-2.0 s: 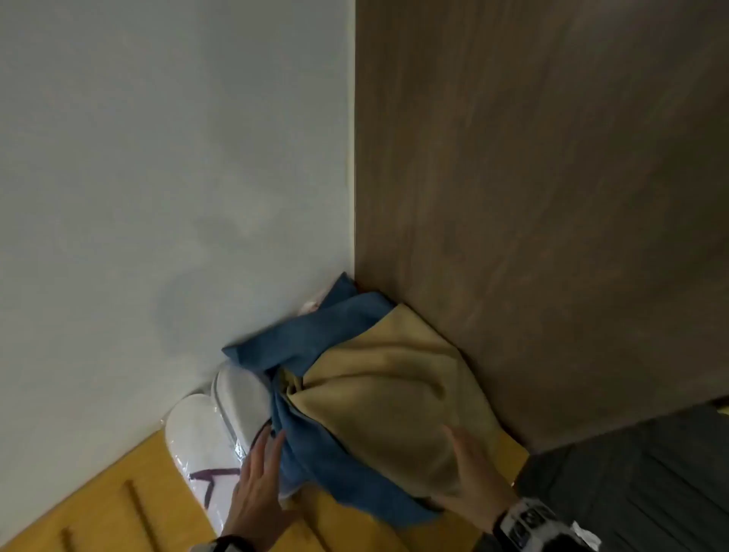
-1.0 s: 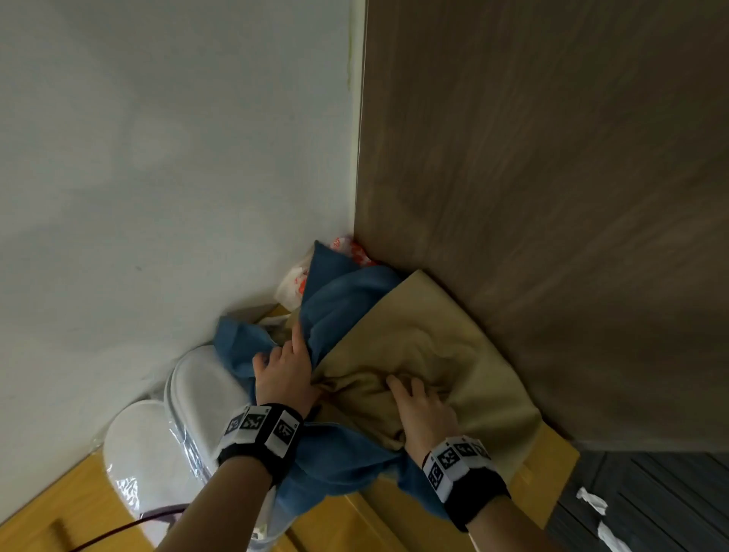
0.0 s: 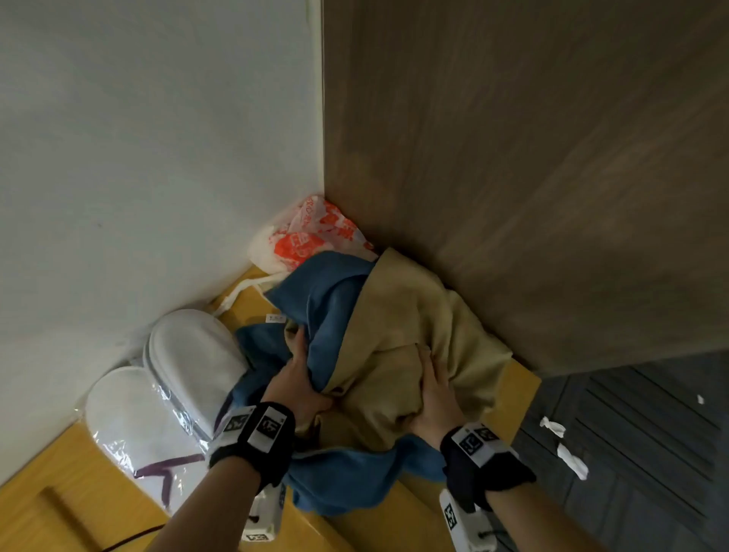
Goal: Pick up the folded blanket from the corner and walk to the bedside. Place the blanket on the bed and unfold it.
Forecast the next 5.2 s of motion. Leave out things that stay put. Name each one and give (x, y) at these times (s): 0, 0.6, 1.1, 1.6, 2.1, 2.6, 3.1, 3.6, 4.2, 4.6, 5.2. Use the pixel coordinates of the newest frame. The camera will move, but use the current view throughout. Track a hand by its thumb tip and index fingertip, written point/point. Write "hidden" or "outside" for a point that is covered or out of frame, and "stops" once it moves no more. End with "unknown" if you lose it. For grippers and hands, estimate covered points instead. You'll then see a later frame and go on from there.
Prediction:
blue and tan blanket: (367, 376) (376, 407) (421, 437) outside outside hidden hidden hidden hidden hidden outside
left hand: (334, 398)/(300, 322) (343, 422)/(303, 349) (400, 448)/(378, 404) outside outside unknown
right hand: (384, 421)/(422, 342) (380, 421)/(444, 365) (443, 453)/(452, 396) outside outside unknown

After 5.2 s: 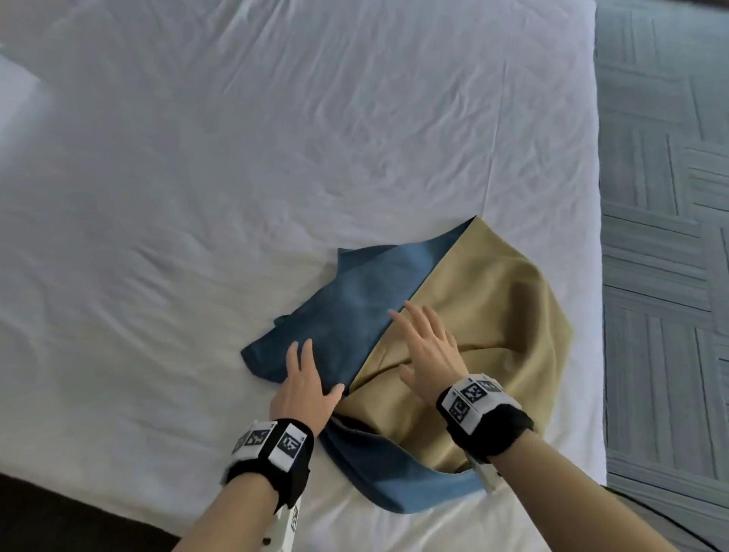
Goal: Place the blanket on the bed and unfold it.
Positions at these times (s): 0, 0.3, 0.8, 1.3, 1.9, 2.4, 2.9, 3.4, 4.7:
blue and tan blanket: (419, 355) (426, 355) (428, 354) (433, 331) (421, 295) (408, 301) (400, 322) (399, 324) (391, 331)
left hand: (340, 383)/(307, 339) (312, 363)/(317, 344) (377, 376)/(329, 321) (372, 246)/(359, 243) (371, 307)/(335, 281) (286, 318)/(284, 308) (250, 440)/(255, 439) (294, 353)/(308, 353) (321, 491)/(317, 480)
right hand: (406, 366)/(393, 308) (403, 351)/(383, 309) (414, 397)/(398, 352) (451, 336)/(445, 317) (408, 388)/(398, 350) (401, 438)/(392, 427) (329, 498)/(333, 442) (384, 393)/(378, 369) (361, 405)/(361, 405)

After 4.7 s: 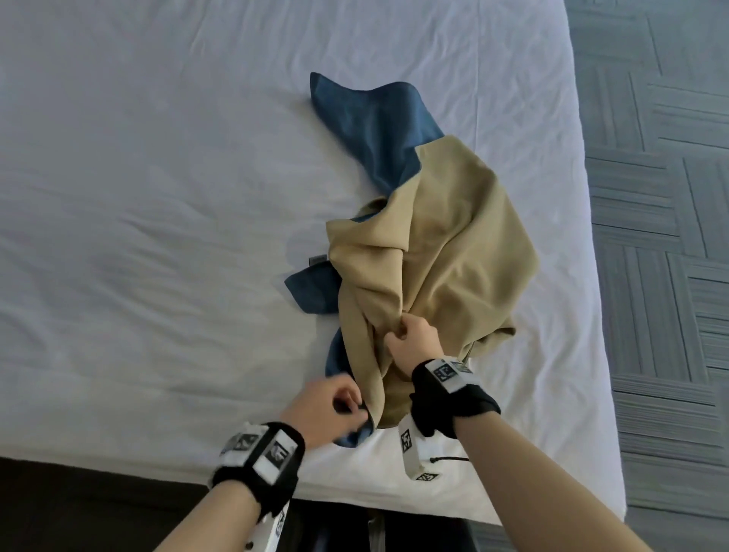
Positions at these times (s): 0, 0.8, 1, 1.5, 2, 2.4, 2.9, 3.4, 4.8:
blue and tan blanket: (410, 259) (427, 263) (424, 270) (406, 288) (403, 285) (395, 282) (384, 297) (365, 306) (379, 343)
left hand: (365, 412)/(359, 404) (402, 351)/(434, 339) (383, 370)/(405, 366) (311, 324)/(287, 290) (313, 337)/(318, 311) (280, 331)/(278, 304) (388, 339)/(378, 305) (350, 418)/(356, 421) (368, 358)/(307, 315)
right hand: (389, 334)/(388, 335) (459, 288)/(498, 245) (462, 326)/(456, 306) (422, 403)/(418, 402) (454, 363)/(446, 345) (433, 306)/(429, 293) (342, 474)/(331, 446) (414, 310)/(436, 284) (410, 363)/(458, 311)

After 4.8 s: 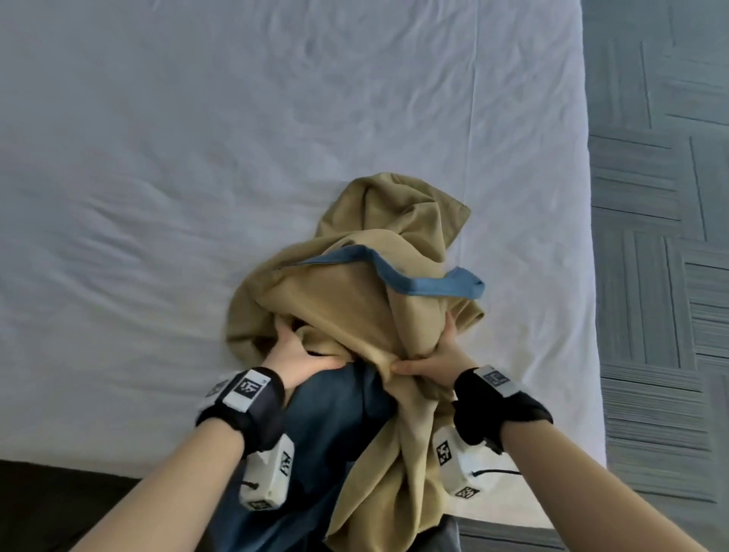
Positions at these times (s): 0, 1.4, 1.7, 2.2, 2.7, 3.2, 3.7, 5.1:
blue and tan blanket: (359, 341) (369, 194) (361, 221) (354, 287) (340, 328) (335, 317) (344, 329) (344, 280)
left hand: (346, 359)/(283, 310) (352, 328)/(345, 307) (301, 400)/(302, 382) (247, 488)/(247, 479) (224, 415)/(205, 381) (263, 392)/(238, 369) (189, 490)/(168, 469) (242, 316)/(225, 308)
right hand: (391, 364)/(445, 307) (408, 406)/(386, 383) (372, 418)/(379, 412) (483, 495)/(474, 497) (396, 462)/(427, 400) (413, 435)/(429, 414) (505, 510)/(519, 498) (429, 332)/(430, 345)

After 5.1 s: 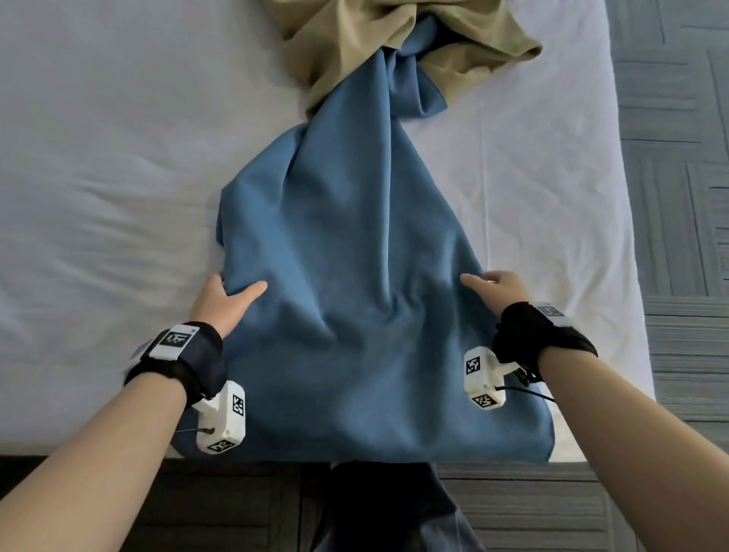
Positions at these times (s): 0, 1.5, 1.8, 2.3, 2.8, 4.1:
blue and tan blanket: (364, 233) (376, 222) (369, 227) (370, 236) (362, 243) (324, 216)
left hand: (262, 283)/(242, 278) (224, 174)/(214, 164) (242, 249)/(224, 242) (189, 243)/(182, 248) (197, 409)/(186, 412) (473, 413)/(497, 409)
right hand: (461, 278)/(464, 291) (540, 231)/(549, 218) (506, 291)/(516, 283) (527, 311)/(546, 310) (530, 396)/(539, 399) (644, 431)/(625, 426)

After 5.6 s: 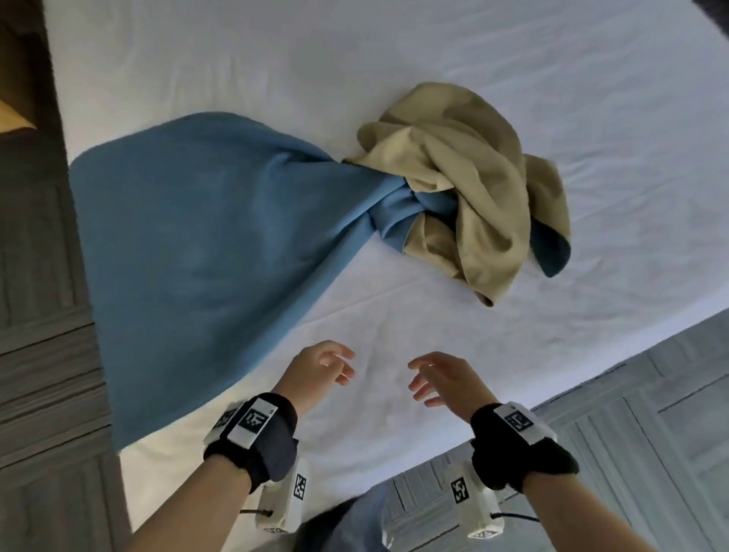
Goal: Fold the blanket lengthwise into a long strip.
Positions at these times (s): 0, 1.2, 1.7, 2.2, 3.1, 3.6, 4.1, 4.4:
blue and tan blanket: (308, 222) (312, 230) (362, 206) (361, 213) (417, 189) (432, 177) (498, 158) (496, 157)
left hand: (335, 364)/(355, 361) (480, 249)/(454, 234) (469, 211)/(462, 192) (491, 216)/(464, 197) (570, 168)/(553, 172) (555, 155)/(528, 148) (647, 152)/(623, 144) (662, 157)/(644, 147)
right hand: (423, 367)/(407, 369) (504, 232)/(485, 208) (610, 139)/(594, 131) (548, 213)/(559, 152) (622, 174)/(641, 138) (616, 177)/(613, 143) (700, 151)/(722, 121) (689, 172)/(688, 151)

